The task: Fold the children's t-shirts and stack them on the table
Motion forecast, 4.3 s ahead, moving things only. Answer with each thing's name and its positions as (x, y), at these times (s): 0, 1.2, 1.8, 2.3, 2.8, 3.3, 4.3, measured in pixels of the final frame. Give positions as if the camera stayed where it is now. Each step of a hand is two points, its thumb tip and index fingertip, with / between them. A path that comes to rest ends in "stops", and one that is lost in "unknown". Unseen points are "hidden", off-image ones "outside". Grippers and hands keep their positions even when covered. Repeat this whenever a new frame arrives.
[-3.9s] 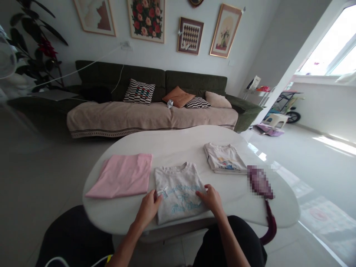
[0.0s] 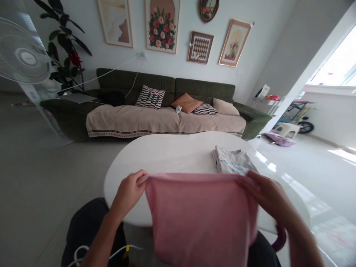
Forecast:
pink t-shirt with colorful print: (201, 219) (180, 185) (180, 185) (177, 185) (178, 183) (179, 182) (180, 180)
left hand: (148, 179)/(147, 180) (168, 189)/(168, 178) (169, 172)/(171, 166) (163, 159)/(161, 152) (172, 166)/(169, 158) stops
right hand: (240, 172)/(246, 179) (195, 200)/(193, 188) (183, 186)/(182, 176) (183, 186)/(182, 176) (184, 174)/(183, 168) (200, 153)/(203, 149) (162, 150)/(162, 146)

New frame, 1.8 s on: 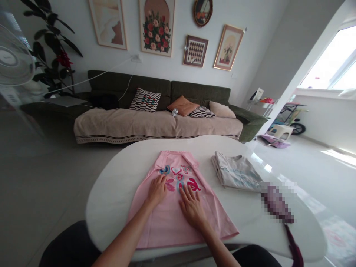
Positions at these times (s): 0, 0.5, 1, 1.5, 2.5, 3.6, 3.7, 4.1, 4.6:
pink t-shirt with colorful print: (178, 199) (175, 198) (176, 196) (177, 194) (178, 191) (177, 199) stops
left hand: (166, 184)/(168, 176) (158, 168)/(156, 160) (168, 176)/(165, 166) stops
right hand: (182, 201)/(180, 188) (182, 201)/(180, 188) (182, 185)/(181, 178) (199, 160)/(202, 156) (157, 158)/(158, 152) (203, 158)/(204, 155) (208, 154)/(209, 151) (177, 175)/(178, 167) (188, 195)/(189, 182)

